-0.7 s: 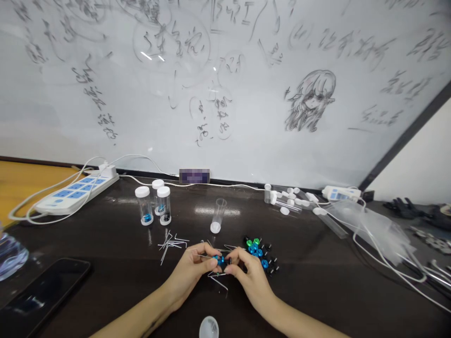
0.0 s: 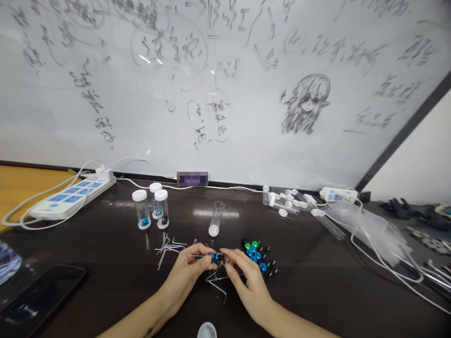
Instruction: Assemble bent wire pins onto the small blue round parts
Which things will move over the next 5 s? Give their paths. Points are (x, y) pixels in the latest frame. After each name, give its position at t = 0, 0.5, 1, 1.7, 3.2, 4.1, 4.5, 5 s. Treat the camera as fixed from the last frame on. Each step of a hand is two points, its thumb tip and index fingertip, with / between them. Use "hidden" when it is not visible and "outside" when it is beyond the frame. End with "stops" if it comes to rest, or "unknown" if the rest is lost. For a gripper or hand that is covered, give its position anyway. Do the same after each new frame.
left hand: (213, 257)/(214, 255) (214, 256)/(214, 255) (213, 257)/(214, 255) (217, 263)/(217, 260) stops
right hand: (229, 264)/(220, 252) (232, 261)/(220, 252) (230, 266)/(222, 253) (230, 261)/(225, 270) (225, 267)/(227, 277) (223, 269)/(227, 272) (221, 271)/(226, 273) (228, 262)/(230, 284)

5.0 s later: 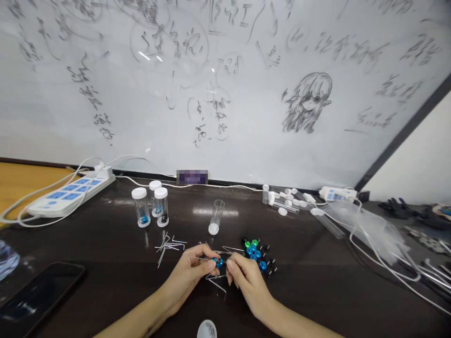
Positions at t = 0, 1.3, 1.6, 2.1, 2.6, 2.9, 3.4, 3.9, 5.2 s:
left hand: (217, 262)/(217, 259) (217, 263)/(218, 261) (217, 264)/(218, 261) (217, 262)/(217, 260) (218, 264)/(218, 260) (217, 263)/(217, 259) (223, 272)/(223, 267) (219, 264)/(216, 261) (220, 270)/(218, 263)
right hand: (228, 261)/(230, 282) (223, 267)/(225, 278) (223, 268)/(222, 273) (234, 259)/(226, 280) (232, 257)/(227, 281) (234, 258)/(223, 265) (232, 258)/(228, 289) (228, 263)/(225, 262) (230, 259)/(230, 290)

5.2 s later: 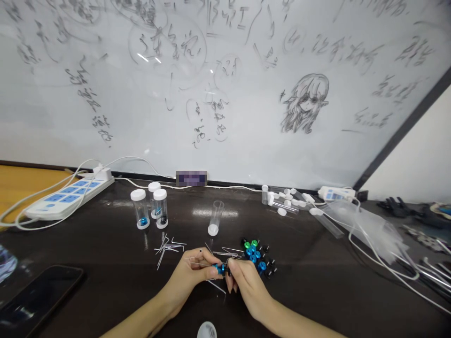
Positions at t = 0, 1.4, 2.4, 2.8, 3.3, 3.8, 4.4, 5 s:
small blue round part with wire pin: (221, 269) (218, 260) (219, 260) (219, 263) (218, 263) (219, 265) (219, 266) (217, 260)
left hand: (220, 271)/(218, 265) (216, 262)/(214, 259) (216, 260)/(215, 259) (216, 261)/(215, 260) (216, 261)/(214, 260) (216, 263)/(216, 260) (217, 263)/(216, 261) (213, 258)/(214, 258)
right hand: (230, 260)/(230, 291) (230, 260)/(225, 260) (227, 262)/(223, 262) (227, 262)/(223, 263) (225, 264)/(224, 268) (226, 263)/(225, 275) (225, 264)/(226, 277) (227, 264)/(223, 260)

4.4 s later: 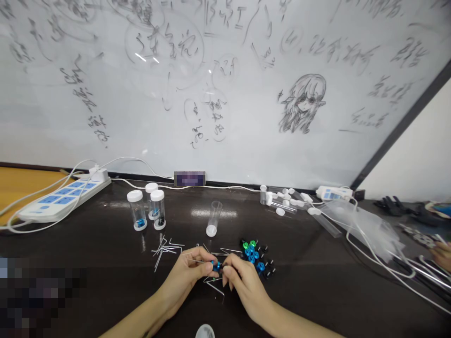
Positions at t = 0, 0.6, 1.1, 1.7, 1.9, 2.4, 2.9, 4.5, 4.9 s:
small blue round part with wire pin: (217, 268) (215, 262) (216, 263) (214, 257) (216, 259) (214, 258) (215, 259) (215, 259) (212, 256)
left hand: (215, 265)/(215, 263) (211, 259)/(212, 259) (212, 260)/(213, 260) (210, 256)/(210, 255) (211, 256)/(210, 255) (211, 257)/(210, 255) (211, 257)/(211, 256) (212, 257)/(211, 257) (209, 254)/(208, 252)
right hand: (224, 265)/(224, 279) (225, 265)/(221, 261) (222, 266)/(221, 264) (229, 261)/(223, 245) (229, 262)/(219, 252) (232, 259)/(237, 231) (233, 259)/(239, 229) (234, 196)/(236, 193) (226, 260)/(220, 248)

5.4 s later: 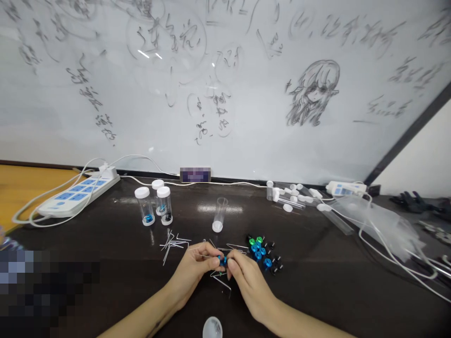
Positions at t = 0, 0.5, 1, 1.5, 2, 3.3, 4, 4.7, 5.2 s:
small blue round part with wire pin: (223, 262) (223, 263) (222, 258) (223, 257) (217, 253) (217, 254) (217, 252) (220, 255) (217, 249)
left hand: (221, 259)/(220, 256) (222, 261)/(221, 258) (219, 255)/(218, 255) (218, 255)/(218, 255) (216, 250)/(215, 251) (215, 250)/(213, 251) (217, 250)/(215, 251) (216, 252)/(216, 251) (214, 247)/(214, 245)
right hand: (229, 259)/(228, 273) (229, 258)/(231, 283) (228, 261)/(229, 263) (226, 263)/(226, 262) (253, 186)/(254, 184) unknown

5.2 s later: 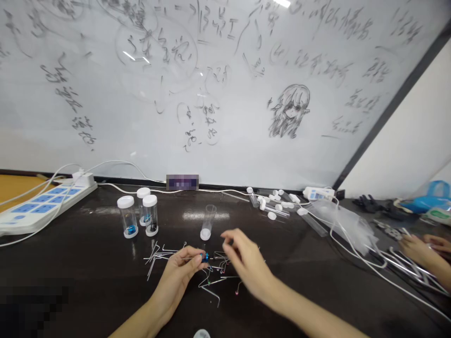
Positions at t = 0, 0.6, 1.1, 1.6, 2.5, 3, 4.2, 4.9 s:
small blue round part with wire pin: (206, 257) (208, 264) (216, 275) (217, 276) (217, 276) (217, 277) (217, 273) (217, 277)
left hand: (203, 256)/(203, 253) (205, 259)/(205, 259) (214, 279)/(211, 272) (215, 279)/(212, 272) stops
right hand: (227, 245)/(221, 238) (249, 246)/(249, 221) (222, 276)/(223, 275) (222, 280)/(224, 284) (223, 279)/(222, 280) (222, 281)/(221, 283) (222, 278)/(223, 278) (222, 276)/(225, 294)

